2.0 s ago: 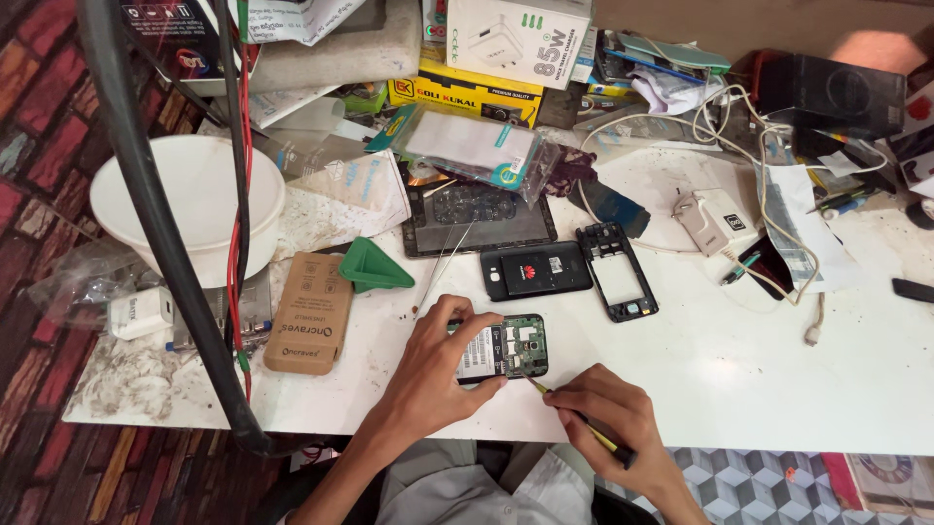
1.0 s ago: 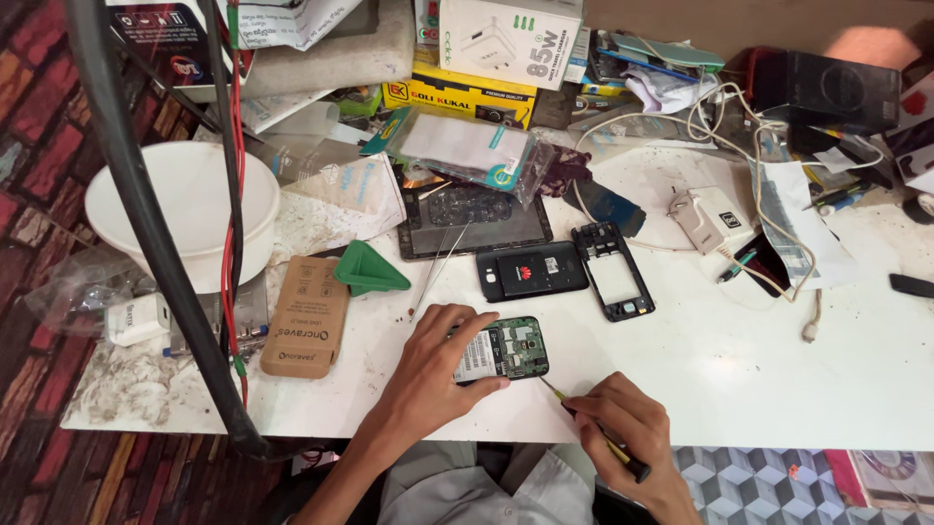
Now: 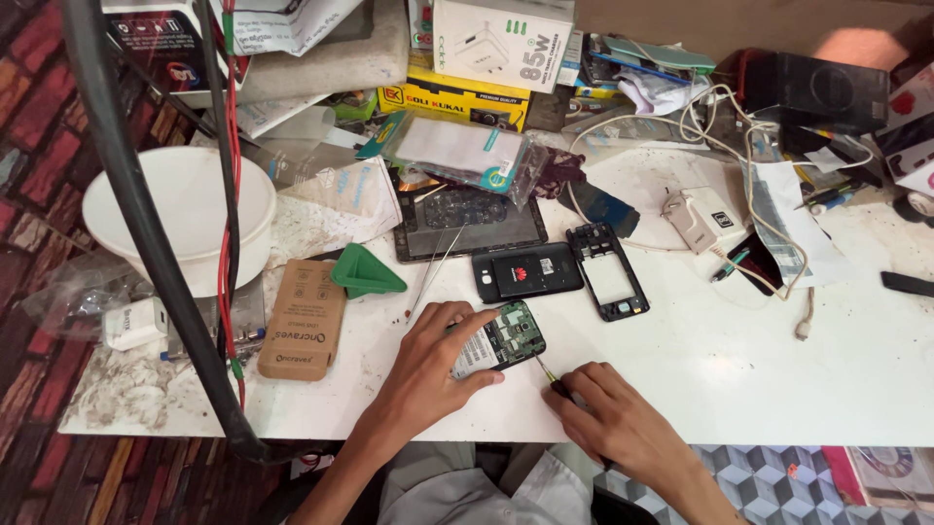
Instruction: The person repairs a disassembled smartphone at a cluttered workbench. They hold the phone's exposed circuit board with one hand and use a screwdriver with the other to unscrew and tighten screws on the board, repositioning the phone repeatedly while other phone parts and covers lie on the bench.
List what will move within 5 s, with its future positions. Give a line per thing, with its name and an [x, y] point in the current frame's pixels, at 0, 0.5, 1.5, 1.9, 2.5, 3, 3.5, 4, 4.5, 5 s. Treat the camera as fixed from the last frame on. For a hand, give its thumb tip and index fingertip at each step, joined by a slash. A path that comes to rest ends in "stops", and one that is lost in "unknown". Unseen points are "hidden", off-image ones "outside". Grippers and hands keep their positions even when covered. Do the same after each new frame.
opened smartphone with green circuit board: [490, 341] [492, 343] [493, 340] [489, 344] [490, 350] [495, 350] [504, 362] [502, 361] [500, 362] [502, 354]
green and black screwdriver: [565, 394] [565, 400] [541, 393] [578, 410] [613, 367] [596, 345] [619, 399] [574, 388] [568, 380] [561, 391]
left hand: [497, 382]/[493, 312] [498, 382]/[488, 313] [498, 379]/[495, 319] [488, 378]/[491, 314] [488, 383]/[496, 323] [492, 386]/[508, 335] [485, 384]/[517, 352] [484, 383]/[515, 349] [485, 383]/[516, 345] [491, 383]/[522, 352]
right hand: [575, 428]/[554, 391] [565, 423]/[545, 392] [542, 423]/[531, 379] [564, 403]/[549, 386] [603, 359]/[585, 350] [558, 365]/[569, 350] [589, 382]/[585, 359] [563, 394]/[546, 365] [531, 369]/[548, 362] [536, 376]/[547, 367]

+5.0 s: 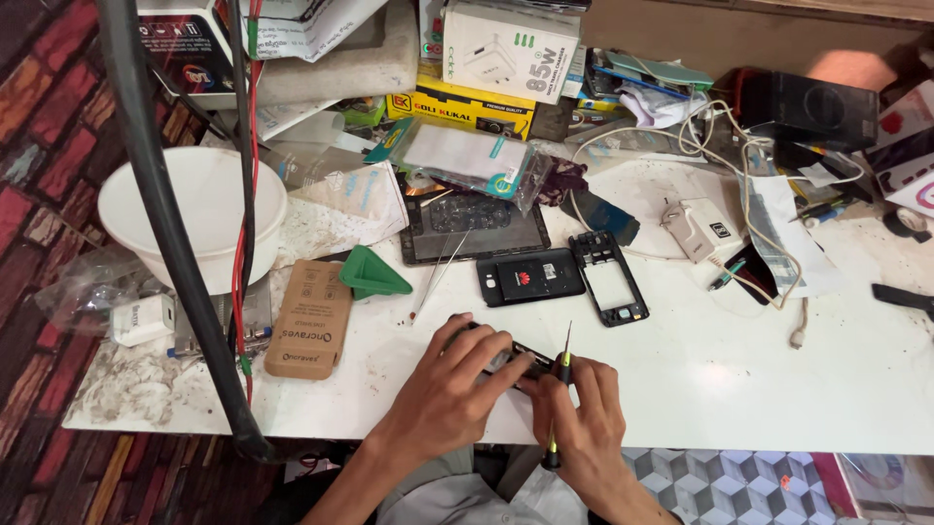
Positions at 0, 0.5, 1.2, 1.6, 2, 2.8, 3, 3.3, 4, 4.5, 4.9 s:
opened smartphone with green circuit board: [502, 359] [500, 381] [490, 371] [490, 370] [487, 367] [484, 364] [487, 359] stops
green and black screwdriver: [560, 397] [598, 381] [607, 410] [607, 408] [609, 403] [616, 397] [611, 404] [596, 415] [556, 411] [541, 412] [550, 409]
left hand: [491, 387]/[522, 357] [529, 427]/[511, 355] [526, 402]/[494, 341] [521, 403]/[497, 339] [526, 403]/[505, 334] [527, 399]/[513, 335] [530, 385]/[511, 324] [513, 396]/[491, 317] [508, 389]/[476, 329] stops
right hand: [536, 381]/[547, 372] [549, 385]/[573, 379] [582, 393]/[573, 395] [578, 394]/[573, 389] [582, 390]/[574, 386] [587, 389]/[583, 377] [580, 400]/[579, 383] [568, 422]/[567, 396] [551, 434]/[540, 398] [539, 429]/[530, 395] [538, 408]/[531, 384]

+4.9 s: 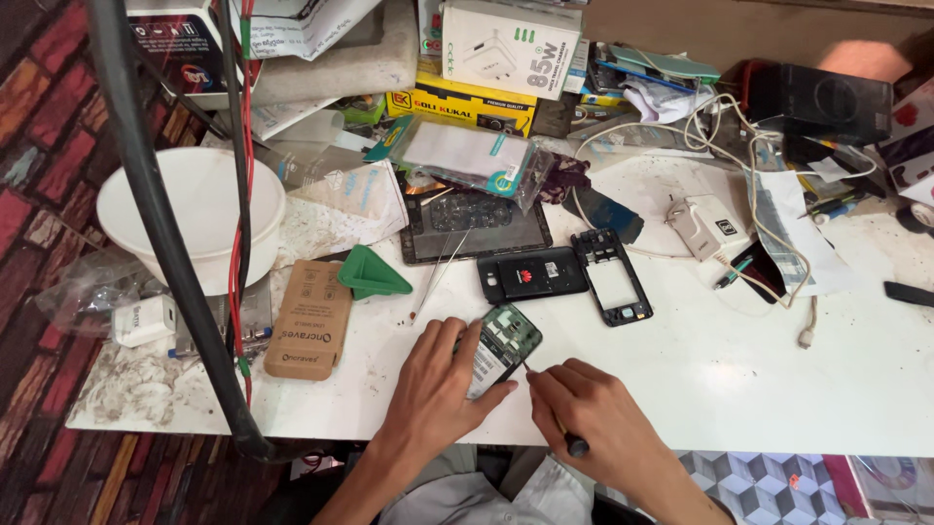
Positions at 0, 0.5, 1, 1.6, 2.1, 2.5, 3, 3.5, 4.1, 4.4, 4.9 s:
green and black screwdriver: [553, 408] [610, 391] [605, 387] [611, 403] [597, 411] [599, 412] [598, 410] [571, 413] [580, 409] [550, 412] [554, 412]
left hand: [508, 389]/[475, 325] [499, 380]/[488, 320] [508, 389]/[522, 360] [513, 414]/[517, 385] [518, 396]/[518, 375] [516, 384]/[506, 317] stops
right hand: [541, 407]/[534, 384] [595, 382]/[579, 365] [589, 376]/[574, 363] [600, 397]/[584, 385] [583, 404]/[573, 392] [589, 405]/[574, 391] [587, 406]/[572, 386] [579, 434]/[553, 394] [565, 412]/[548, 381] [555, 429]/[540, 388] [555, 431]/[541, 391]

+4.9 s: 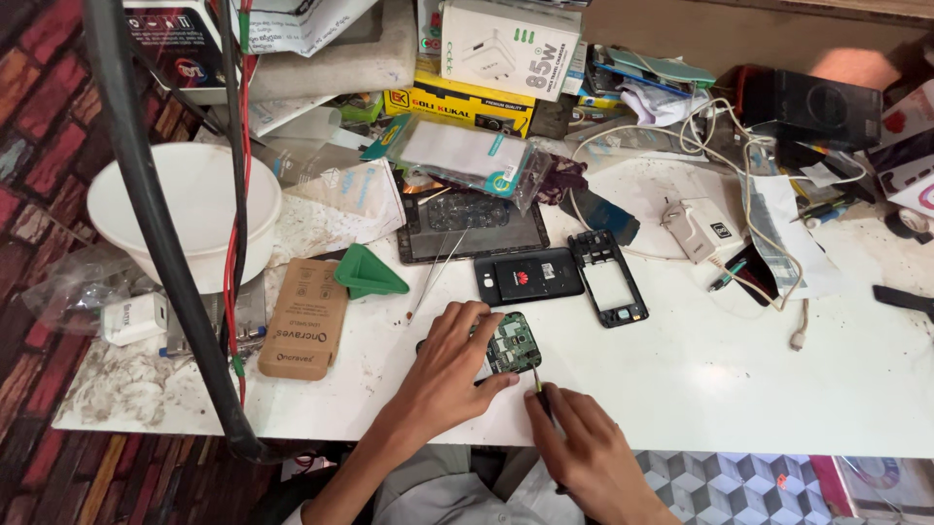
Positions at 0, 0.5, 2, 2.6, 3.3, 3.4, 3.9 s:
green and black screwdriver: [549, 413] [578, 418] [568, 419] [583, 415] [578, 414] [594, 403] [600, 370]
left hand: [512, 383]/[498, 319] [507, 385]/[494, 322] [513, 385]/[496, 321] [514, 394]/[501, 331] [513, 392]/[503, 329] [514, 392]/[502, 328] [521, 396]/[513, 332]
right hand: [549, 431]/[536, 392] [561, 414]/[546, 388] [561, 430]/[545, 395] [567, 441]/[549, 391] [559, 444]/[547, 397] [582, 431]/[561, 389] [567, 384]/[571, 369]

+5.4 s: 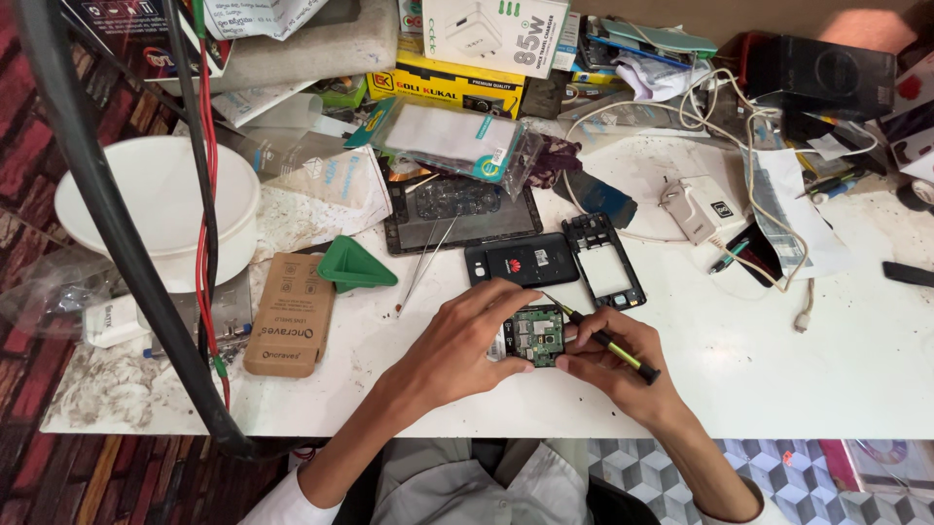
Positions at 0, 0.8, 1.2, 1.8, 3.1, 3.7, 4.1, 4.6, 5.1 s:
green and black screwdriver: [601, 338] [586, 340] [590, 338] [597, 334] [603, 325] [585, 316] [608, 327] [641, 369] [636, 370]
left hand: [526, 373]/[534, 294] [526, 364]/[534, 287] [524, 362]/[533, 285] [515, 380]/[510, 286] [521, 356]/[512, 292] [524, 353]/[516, 294] [524, 359]/[511, 289] [528, 371]/[511, 296] [531, 379]/[518, 292]
right hand: [564, 364]/[579, 348] [538, 358]/[561, 338] [554, 346]/[566, 336] [557, 345]/[572, 338] [558, 327]/[583, 319] [530, 324]/[572, 320] [574, 330]/[580, 316] [623, 355]/[613, 348] [619, 355]/[606, 351]

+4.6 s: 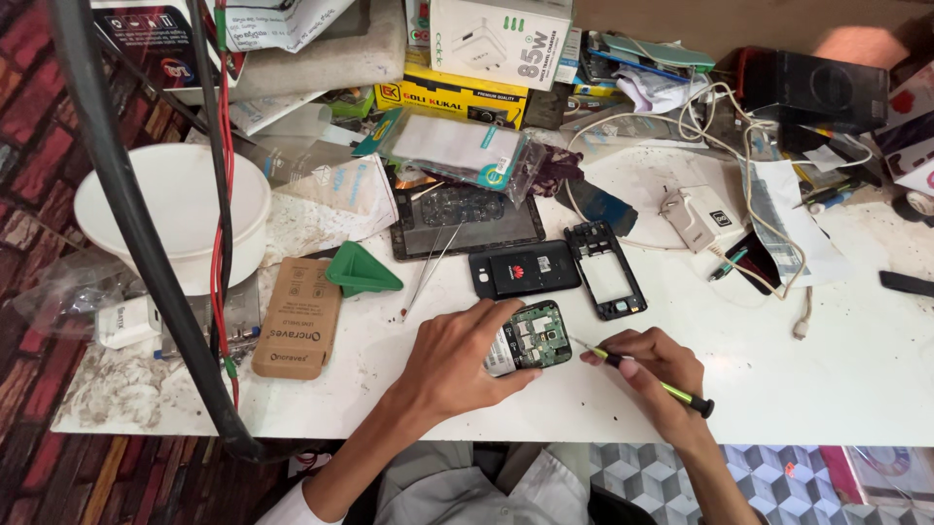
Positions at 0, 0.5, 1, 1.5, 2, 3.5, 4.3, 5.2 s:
opened smartphone with green circuit board: [514, 343] [520, 346] [521, 344] [523, 339] [519, 331] [521, 331] [520, 331] [513, 323]
green and black screwdriver: [642, 376] [637, 378] [643, 375] [655, 383] [649, 385] [651, 386] [650, 361] [638, 324]
left hand: [530, 377]/[514, 303] [533, 385]/[521, 298] [529, 384]/[524, 280] [535, 380]/[525, 283] [533, 367]/[521, 279] [535, 368]/[523, 282] [532, 362]/[510, 304] [522, 345]/[501, 300]
right hand: [624, 362]/[614, 356] [620, 362]/[607, 358] [628, 362]/[616, 352] [643, 371]/[632, 366] [636, 373]/[623, 366] [636, 373]/[626, 367] [629, 344]/[617, 342] [611, 304]/[600, 320]

